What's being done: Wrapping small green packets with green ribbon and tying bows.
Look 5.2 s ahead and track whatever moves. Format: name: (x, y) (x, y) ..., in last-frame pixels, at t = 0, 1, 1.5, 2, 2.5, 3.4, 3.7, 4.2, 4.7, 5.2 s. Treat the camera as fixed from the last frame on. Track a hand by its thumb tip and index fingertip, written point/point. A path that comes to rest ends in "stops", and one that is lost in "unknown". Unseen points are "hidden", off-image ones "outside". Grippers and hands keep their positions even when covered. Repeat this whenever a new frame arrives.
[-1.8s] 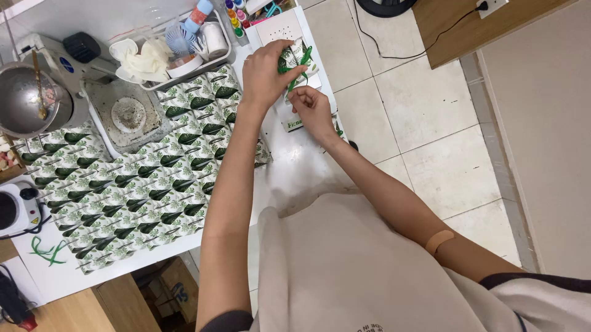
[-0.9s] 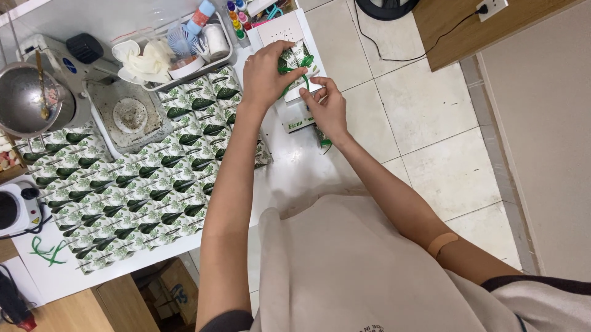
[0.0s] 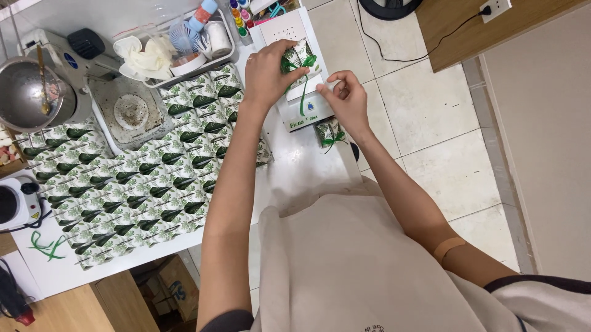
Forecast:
leaf-patterned packet with green bow: (298, 58) (297, 61) (297, 67) (294, 67) (305, 88) (348, 170) (350, 162) (349, 159) (350, 159) (339, 151)
left hand: (307, 72)/(292, 46) (307, 73)/(292, 46) (296, 89)/(267, 62) (296, 86)/(287, 84) (306, 105)/(297, 104) (346, 183)/(340, 177) (346, 177)/(340, 174) (344, 175)/(335, 168) (344, 179)/(328, 162) (331, 196)/(314, 175)
right hand: (319, 87)/(328, 83) (310, 53)/(308, 57) (314, 77)/(318, 52) (311, 81)/(316, 72) (312, 118)/(327, 93) (363, 181)/(366, 175) (365, 172)/(366, 168) (366, 168)/(366, 163) (364, 173)/(366, 158) (390, 199)/(393, 171)

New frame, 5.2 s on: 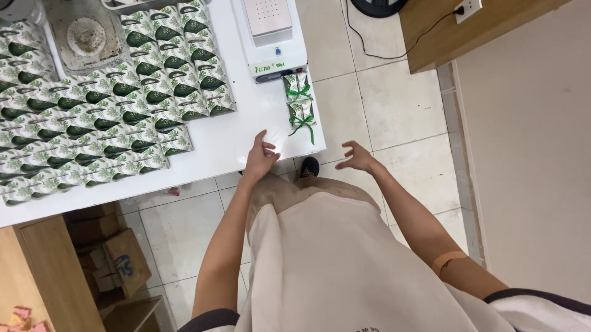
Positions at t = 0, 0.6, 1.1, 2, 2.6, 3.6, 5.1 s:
leaf-patterned green and white packet: (175, 139) (175, 139) (175, 139) (175, 139) (175, 139) (175, 139) (162, 122)
green ribbon: outside outside outside outside outside (139, 114) (238, 113)
left hand: (278, 155)/(265, 130) (292, 167)/(280, 153) (238, 162)/(229, 152) outside outside (64, 119)/(60, 108) (150, 125)/(145, 115)
right hand: (336, 167)/(345, 142) (304, 156)/(313, 142) (250, 160)/(255, 159) (62, 144)/(66, 138) (73, 140)/(77, 134) (66, 100)/(58, 75) (218, 104)/(221, 105)

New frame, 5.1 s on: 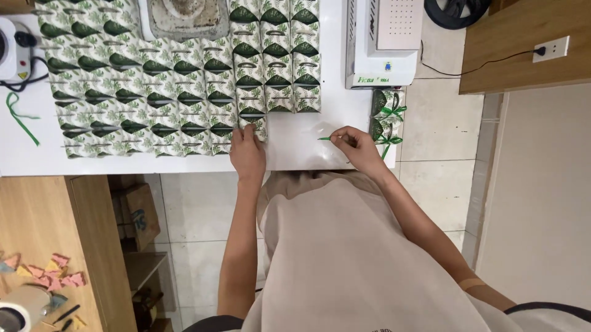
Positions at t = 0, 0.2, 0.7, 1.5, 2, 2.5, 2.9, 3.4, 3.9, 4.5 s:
leaf-patterned green and white packet: (253, 127) (251, 128) (284, 139) (296, 135) (298, 134) (297, 131) (298, 124) (293, 125) (293, 123) (296, 127)
green ribbon: (328, 138) (317, 134) (309, 140) (310, 139) (297, 141) (302, 147) (301, 140) (309, 144) stops
left hand: (255, 137)/(253, 127) (251, 137)/(248, 128) (283, 141)/(276, 143) (295, 143)/(291, 141) (267, 157)/(264, 161) (302, 171)/(301, 168) (301, 171)/(299, 166) (312, 165)/(314, 154) (307, 159)/(312, 152) (306, 158)/(306, 153)
right hand: (333, 140)/(332, 140) (323, 135)/(322, 135) (316, 141)/(314, 140) (301, 140)/(300, 137) (337, 139)/(334, 135) (311, 154)/(308, 150) (314, 150)/(309, 144) (324, 154)/(319, 143) (321, 150)/(316, 139) (315, 148)/(315, 152)

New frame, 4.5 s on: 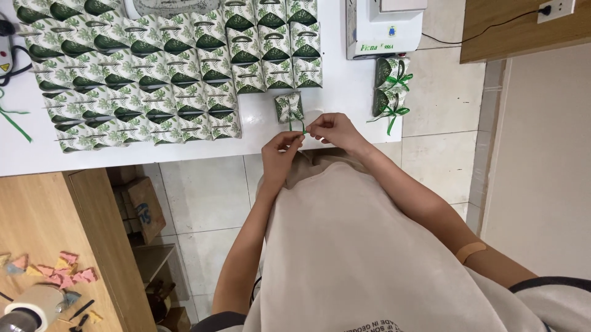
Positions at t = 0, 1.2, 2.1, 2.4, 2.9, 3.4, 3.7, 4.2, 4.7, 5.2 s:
leaf-patterned green and white packet: (289, 108) (288, 106) (289, 105) (287, 106) (288, 110) (285, 121) (279, 132) (313, 121) (416, 31) outside
green ribbon: (299, 125) (296, 118) (296, 116) (296, 116) (295, 118) (294, 122) (282, 134) (317, 124) (413, 37) (405, 11)
left hand: (301, 139)/(302, 134) (296, 142)/(298, 138) (275, 131)/(273, 130) (267, 132)/(265, 132) (261, 136)/(259, 136) (285, 151)/(262, 125) (287, 156)/(265, 124) (308, 149)/(300, 107) (401, 52)/(397, 10) (401, 18)/outside
right hand: (310, 129)/(311, 132) (299, 125)/(298, 128) (323, 101)/(323, 106) (326, 98)/(326, 103) (327, 98)/(327, 102) (311, 119)/(311, 103) (287, 130)/(290, 119) (320, 130)/(331, 116) (434, 44)/(438, 22) (433, 12)/outside

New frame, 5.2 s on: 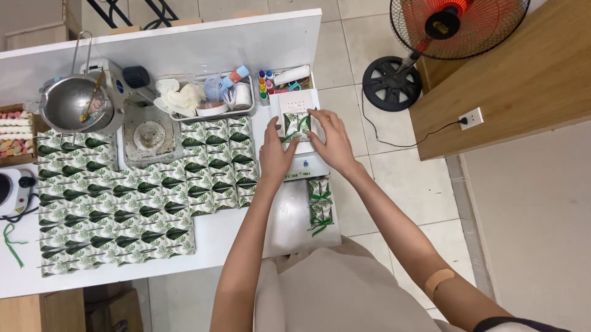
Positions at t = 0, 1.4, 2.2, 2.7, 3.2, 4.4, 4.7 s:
leaf-patterned green and white packet: (296, 126) (293, 113) (294, 118) (296, 120) stops
green ribbon: (298, 134) (299, 120) (298, 127) (298, 133) (301, 128) stops
left hand: (297, 138)/(277, 118) (291, 124)/(289, 122) (291, 139)/(285, 131) (290, 138)/(293, 140) (294, 129)/(295, 126) (298, 130)/(290, 126) (301, 133)/(302, 126)
right hand: (310, 134)/(310, 111) (307, 125)/(308, 122) (307, 130)/(309, 118) (308, 137)/(307, 134) (307, 137)/(307, 133) (310, 129)/(308, 124) (308, 131)/(304, 125)

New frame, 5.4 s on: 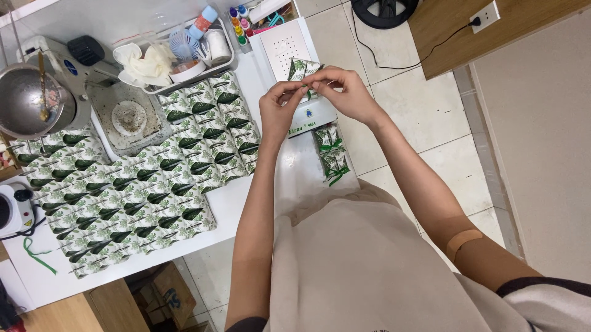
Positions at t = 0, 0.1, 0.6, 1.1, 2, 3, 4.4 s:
leaf-patterned green and white packet: (305, 76) (304, 75) (304, 75) (303, 76) (305, 70) (309, 89) (309, 88)
right hand: (313, 88)/(302, 85) (315, 80)/(310, 77) (310, 81)/(310, 81) (308, 79)/(311, 81) (317, 83)/(318, 79) (312, 68)/(305, 61) (301, 69)/(304, 67)

